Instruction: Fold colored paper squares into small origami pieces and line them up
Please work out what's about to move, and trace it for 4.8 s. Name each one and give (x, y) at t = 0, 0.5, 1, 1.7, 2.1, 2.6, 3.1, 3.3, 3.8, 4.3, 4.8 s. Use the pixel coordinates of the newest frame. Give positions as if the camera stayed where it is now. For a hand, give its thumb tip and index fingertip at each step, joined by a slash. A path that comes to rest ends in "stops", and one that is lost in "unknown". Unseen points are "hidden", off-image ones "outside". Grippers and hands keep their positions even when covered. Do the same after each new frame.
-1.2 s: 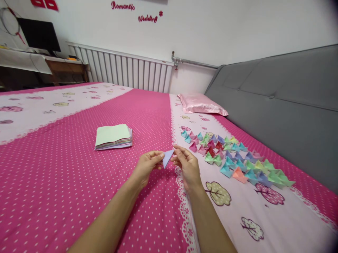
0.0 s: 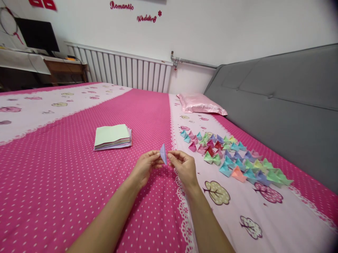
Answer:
purple origami piece: (164, 154) (165, 156) (171, 159) (166, 158) (163, 156) (164, 155) (170, 158) (171, 159) (170, 160) (169, 157) (167, 158)
left hand: (161, 155)/(163, 155) (162, 156)/(164, 156) (170, 159)/(172, 156) (170, 160)/(174, 153) (164, 156)/(166, 150) (172, 160)/(168, 149) (175, 163)/(170, 170) (175, 165)/(170, 173) (175, 165)/(170, 173) (173, 163)/(169, 171) (173, 161)/(169, 165)
right hand: (169, 155)/(168, 153) (169, 156)/(166, 153) (171, 158)/(169, 152) (171, 159)/(163, 153) (172, 160)/(161, 148) (171, 155)/(169, 148) (173, 152)/(172, 157) (173, 152)/(175, 159) (173, 153)/(174, 160) (176, 151)/(172, 151) (172, 152)/(170, 153)

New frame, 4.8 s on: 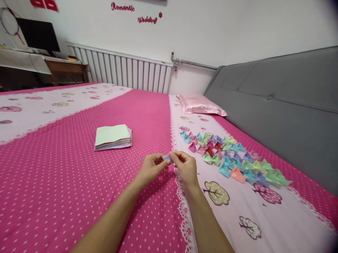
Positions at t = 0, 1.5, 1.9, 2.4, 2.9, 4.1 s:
left hand: (173, 161)/(170, 165) (169, 159)/(172, 157) (166, 160)/(168, 161) (166, 161)/(167, 161) (166, 161)/(168, 161) (161, 160)/(164, 156)
right hand: (172, 153)/(170, 153) (170, 157)/(168, 156) (169, 158)/(166, 156) stops

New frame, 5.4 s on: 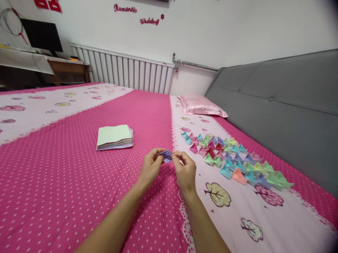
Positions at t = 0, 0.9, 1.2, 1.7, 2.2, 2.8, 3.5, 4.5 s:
left hand: (165, 155)/(168, 152) (168, 159)/(167, 149) (169, 157)/(166, 155) (168, 155)/(163, 153) (167, 157)/(163, 153) (168, 160)/(164, 157) (168, 159)/(168, 158) (167, 161)/(171, 160)
right hand: (176, 158)/(172, 156) (171, 159)/(171, 158) (170, 158)/(171, 158) (169, 161)/(165, 154) (167, 159)/(165, 154) (166, 164)/(162, 159) (167, 163)/(164, 158) (167, 161)/(163, 159)

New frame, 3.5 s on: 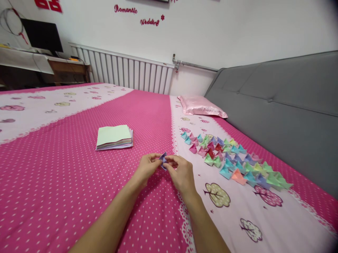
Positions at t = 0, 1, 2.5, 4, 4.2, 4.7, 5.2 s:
purple origami piece: (164, 161) (163, 162) (164, 164) (171, 159) (171, 157) (169, 158) (169, 161)
right hand: (166, 163)/(164, 158) (166, 161)/(163, 159) (170, 162)/(169, 159) (173, 160)/(174, 152) (174, 162)/(174, 153) (172, 160)/(169, 155) (172, 162)/(169, 158)

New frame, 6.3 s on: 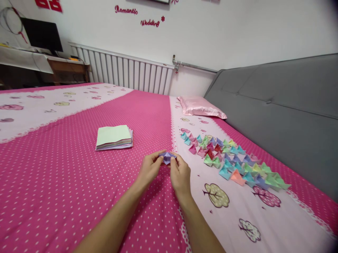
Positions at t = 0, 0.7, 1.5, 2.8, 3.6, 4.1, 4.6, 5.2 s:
purple origami piece: (167, 157) (167, 158) (165, 159) (164, 162) (160, 158) (171, 154) (201, 155) (197, 157)
left hand: (166, 156)/(168, 151) (166, 158)/(168, 151) (165, 160)/(167, 153) (166, 162)/(166, 159) (161, 161)/(162, 159) (163, 155)/(162, 155) (165, 157)/(161, 155) (161, 155)/(158, 153)
right hand: (173, 157)/(169, 153) (173, 158)/(171, 151) (171, 162)/(166, 158) (174, 158)/(173, 156) (165, 166)/(162, 161) (176, 158)/(173, 158) (206, 157)/(202, 155) (208, 153)/(208, 149)

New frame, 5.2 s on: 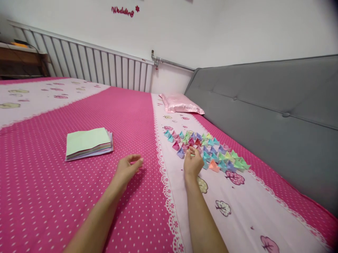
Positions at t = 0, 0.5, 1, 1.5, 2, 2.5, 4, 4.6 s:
pale green paper square: (87, 141) (87, 141) (87, 141) (86, 143) (85, 143) (138, 143) (154, 162) (151, 172)
left hand: (144, 159)/(141, 157) (90, 150)/(87, 144) (91, 153)/(84, 149) (89, 154)/(88, 153) (82, 152)/(83, 153) (137, 155)/(140, 157) (154, 177)/(155, 163) (149, 169)/(144, 158)
right hand: (189, 151)/(189, 147) (148, 168)/(145, 167) (148, 169)/(145, 169) (149, 169)/(145, 168) (149, 169)/(146, 168) (167, 157)/(167, 154) (149, 166)/(155, 158) (155, 166)/(164, 158)

